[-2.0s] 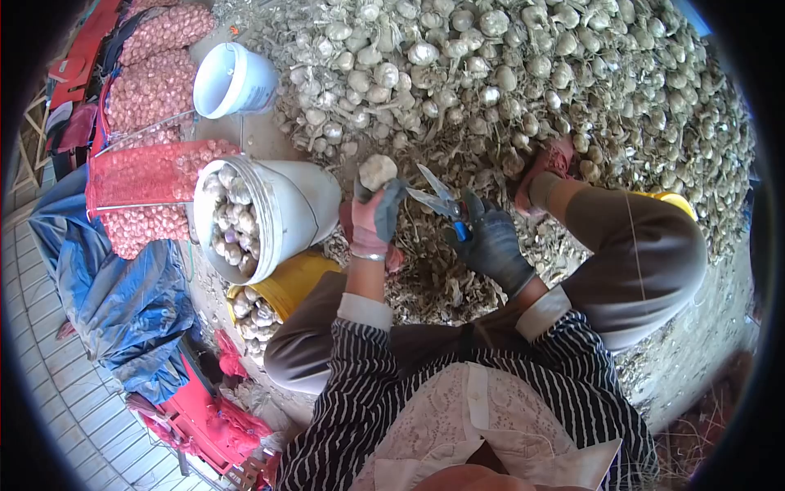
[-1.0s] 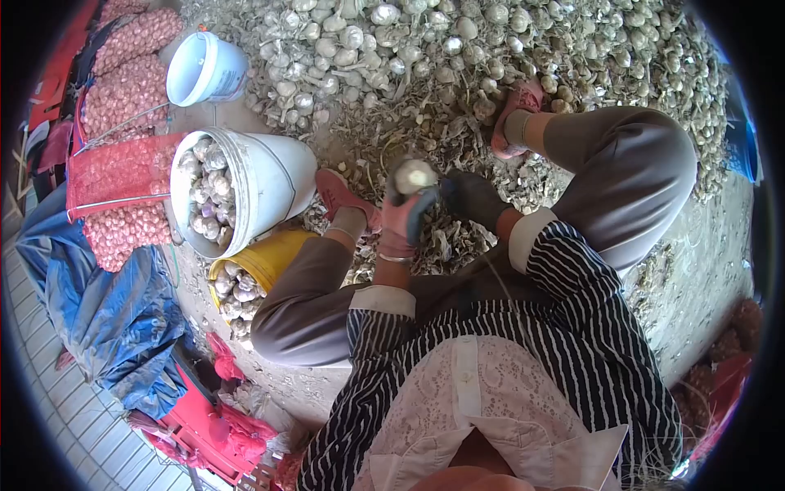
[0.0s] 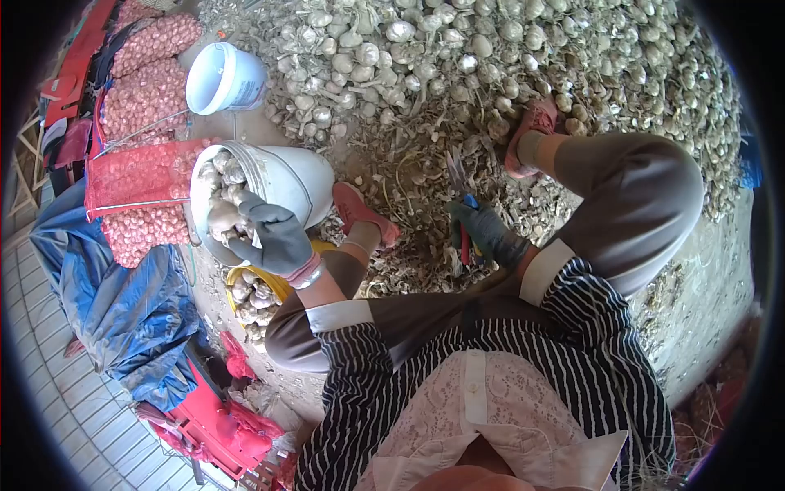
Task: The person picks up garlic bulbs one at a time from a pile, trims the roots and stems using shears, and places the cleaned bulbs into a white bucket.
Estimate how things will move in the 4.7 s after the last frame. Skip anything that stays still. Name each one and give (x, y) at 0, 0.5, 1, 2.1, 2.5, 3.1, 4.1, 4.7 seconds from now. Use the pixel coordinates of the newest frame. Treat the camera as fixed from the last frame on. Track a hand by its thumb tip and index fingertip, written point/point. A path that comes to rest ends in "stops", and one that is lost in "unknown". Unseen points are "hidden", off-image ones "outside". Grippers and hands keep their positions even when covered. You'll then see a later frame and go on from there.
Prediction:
shears with blue and red handles: (465, 193) (460, 176) (447, 169) (444, 223) (455, 225) (466, 194) (462, 162) (440, 193)
garlic bulb: hidden (368, 52) (378, 100) (410, 216) (416, 219) (322, 206) hidden hidden
garlic bulb: hidden hidden hidden hidden hidden hidden (380, 67) (395, 182)
left hand: (237, 235)/(238, 197) (372, 61)/(349, 46) (375, 104)/(381, 98) (426, 230)/(397, 207) (431, 231)/(409, 207) (333, 211)/(326, 192) (391, 68)/(372, 58) (390, 186)/(395, 174)
right hand: (447, 205)/(452, 218) (442, 182)/(441, 194) (436, 186)/(447, 163) (456, 238)/(458, 205) (464, 230)/(470, 217) (455, 210)/(464, 214) (443, 170)/(446, 183) (432, 215)/(442, 209)

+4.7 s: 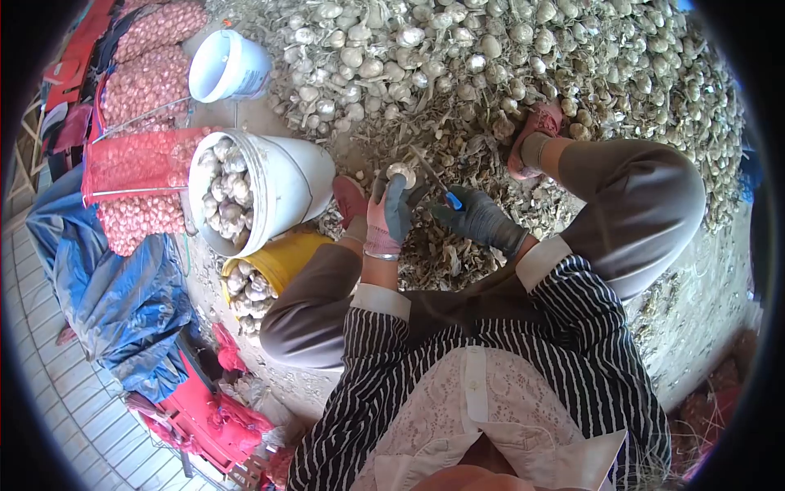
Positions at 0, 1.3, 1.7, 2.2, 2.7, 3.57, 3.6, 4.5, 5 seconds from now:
shears with blue and red handles: (444, 190) (451, 210) (464, 192) (454, 179) (460, 180) (503, 172) (504, 170) (489, 181) (493, 187)
garlic bulb: (400, 177) (412, 201) (380, 198) hidden hidden hidden hidden hidden hidden
left hand: (395, 180)/(400, 169) (423, 207)/(403, 192) (387, 182)/(380, 182) (390, 116)/(380, 120) (353, 135)/(343, 124) (424, 182)/(412, 168) (423, 183)/(410, 169) (445, 148)/(439, 135) (426, 151)/(436, 149)
right hand: (436, 211)/(446, 206) (459, 222)/(466, 209) (450, 206)/(455, 216) (441, 185)/(442, 196) (444, 184)/(444, 196) (495, 173)/(481, 186) (494, 171)/(481, 185) (473, 182)/(472, 190) (479, 186)/(482, 185)

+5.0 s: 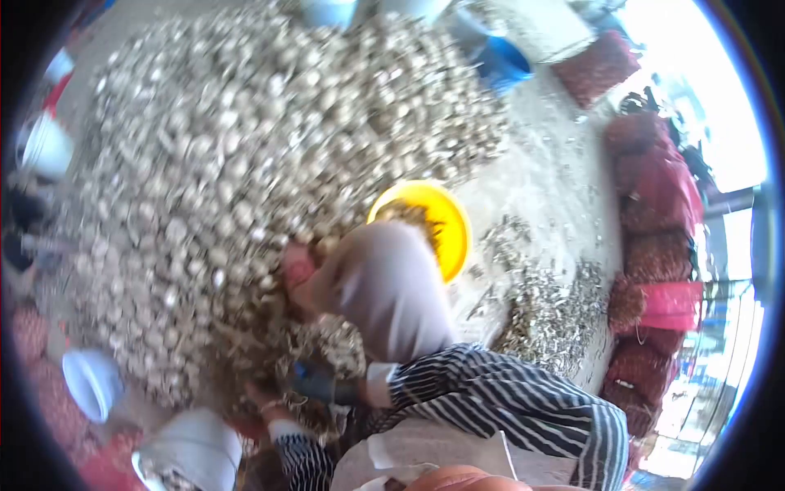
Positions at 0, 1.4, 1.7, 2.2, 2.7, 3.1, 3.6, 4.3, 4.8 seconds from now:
shears with blue and red handles: (298, 366) (296, 361) (280, 366) (279, 364) (275, 377) (280, 397) (272, 392) (288, 410) (310, 396)
garlic bulb: hidden hidden hidden (188, 318) (245, 375) (238, 416) (268, 408) (264, 412) (291, 410)
left hand: (248, 367)/(254, 356) (225, 368)/(230, 358) (215, 353)/(207, 350) (197, 318)/(172, 322) (253, 380)/(226, 377) (233, 433)/(239, 416) (269, 421)/(274, 409) (282, 415)/(247, 421) (309, 419)/(280, 411)
right hand: (287, 379)/(293, 368) (283, 363)/(284, 379) (277, 380)/(286, 385) (279, 385)/(285, 373) (288, 392)/(282, 372) (290, 412)/(283, 398) (282, 414)/(272, 398) (302, 409)/(287, 390) (313, 394)/(311, 385)

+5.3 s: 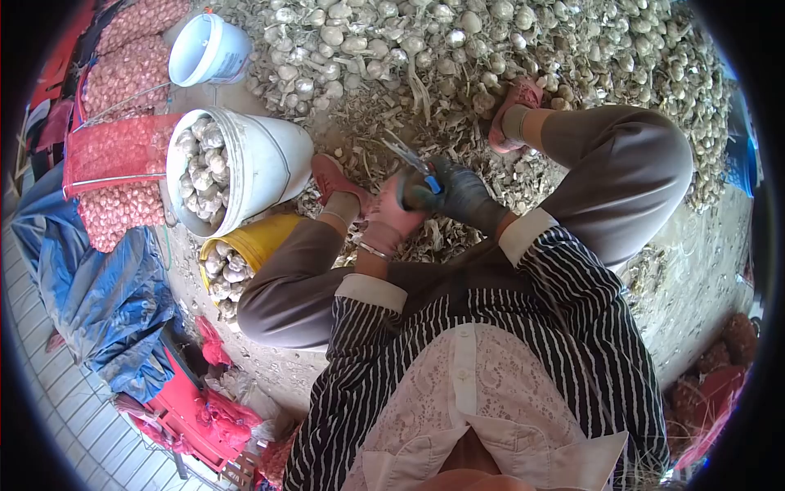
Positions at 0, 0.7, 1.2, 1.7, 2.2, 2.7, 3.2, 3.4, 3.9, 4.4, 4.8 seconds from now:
shears with blue and red handles: (424, 173) (434, 161) (440, 153) (428, 141) (425, 178) (434, 188) (448, 171) (442, 176) (421, 187) (438, 150) (446, 157)
garlic bulb: (411, 187) (196, 181) hidden hidden hidden hidden hidden hidden hidden hidden hidden
garlic bulb: hidden hidden (326, 87) (372, 119) (384, 167) (397, 173) (391, 171) (357, 166) (368, 169) (404, 172) (234, 180)
left hand: (436, 206)/(418, 164) (265, 126)/(271, 112) (341, 90)/(322, 87) (370, 126)/(368, 116) (395, 178)/(378, 155) (409, 185)/(384, 164) (402, 176)/(397, 166) (356, 175)/(359, 158) (366, 168)/(376, 158) (412, 180)/(408, 164) (246, 176)/(241, 168)
right hand: (420, 188)/(431, 177) (423, 169)/(431, 183) (427, 158)/(429, 173) (429, 157)/(440, 133) (439, 196)/(436, 155) (445, 195)/(447, 182) (449, 176)/(457, 172) (433, 192)/(440, 180) (416, 210)/(419, 178) (423, 161)/(423, 161) (432, 179)/(434, 175)

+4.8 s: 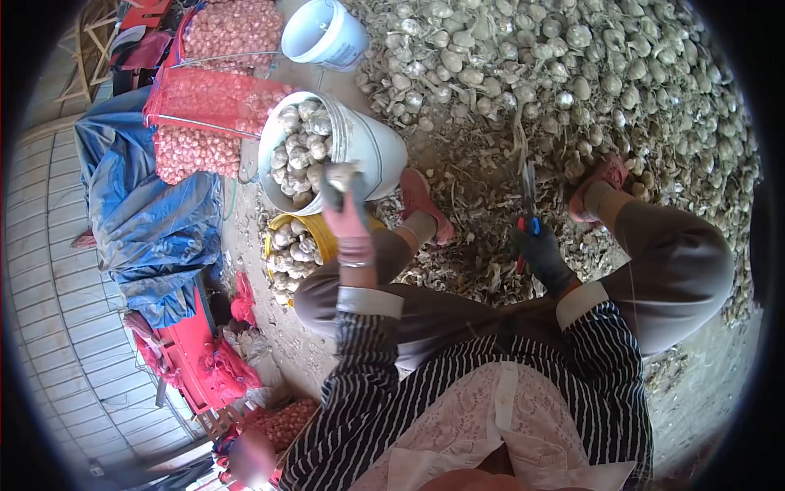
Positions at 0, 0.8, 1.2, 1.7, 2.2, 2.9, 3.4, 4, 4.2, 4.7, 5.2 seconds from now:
shears with blue and red handles: (530, 215) (517, 206) (516, 191) (507, 222) (510, 230) (511, 238) (506, 238) (518, 220) (525, 218) (522, 211) (528, 205)
garlic bulb: hidden hidden (460, 136) (478, 193) (454, 198) (470, 209) (471, 208) (474, 215) (351, 179) hidden hidden
left hand: (353, 177)/(349, 168) (434, 125)/(412, 117) (469, 143)/(461, 133) (489, 209)/(472, 180) (459, 205)/(463, 198) (472, 211)/(478, 204) (467, 212)/(473, 201) (467, 225)/(464, 203) (365, 187)/(339, 168) (490, 95)/(484, 75) (499, 121)/(478, 101)
right hand: (512, 231)/(516, 228) (508, 207)/(505, 218) (509, 202)/(523, 183) (507, 243)/(520, 218) (503, 245)/(511, 234) (502, 255)/(507, 250) (497, 253)/(506, 235) (498, 229)/(496, 232) (511, 218)/(505, 228) (513, 208)/(502, 221) (515, 204)/(508, 216)

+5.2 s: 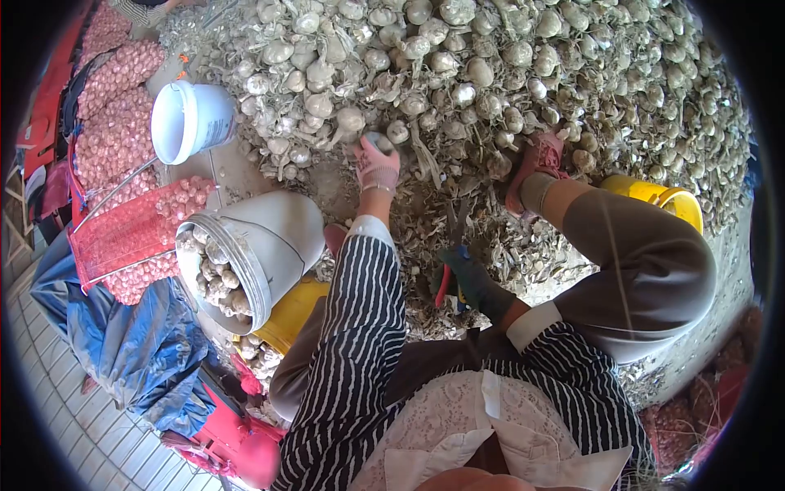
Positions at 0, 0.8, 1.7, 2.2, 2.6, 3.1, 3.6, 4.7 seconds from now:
shears with blue and red handles: (456, 243) (436, 284) (456, 268) (442, 300) (457, 276) (461, 258) (453, 247) (435, 280)
garlic bulb: (374, 142) (393, 264) (410, 276) (393, 300) (397, 282) (243, 318) hidden hidden
garlic bulb: hidden (380, 168) (380, 168) (380, 168) (380, 168) (380, 168) (380, 168) (390, 266)
left hand: (394, 148)/(363, 134) (413, 273)/(377, 250) (418, 290)/(409, 270) (386, 301)/(402, 292) (408, 294)/(402, 271) (259, 313)/(226, 313) (355, 193)/(341, 177) (381, 274)/(386, 264)
right hand: (441, 252)/(439, 261) (449, 310)/(455, 265) (457, 283)/(461, 270) (437, 322)/(437, 294) (439, 296)/(442, 292) (445, 272)/(444, 274) (440, 257)/(442, 268) (427, 298)/(437, 286)

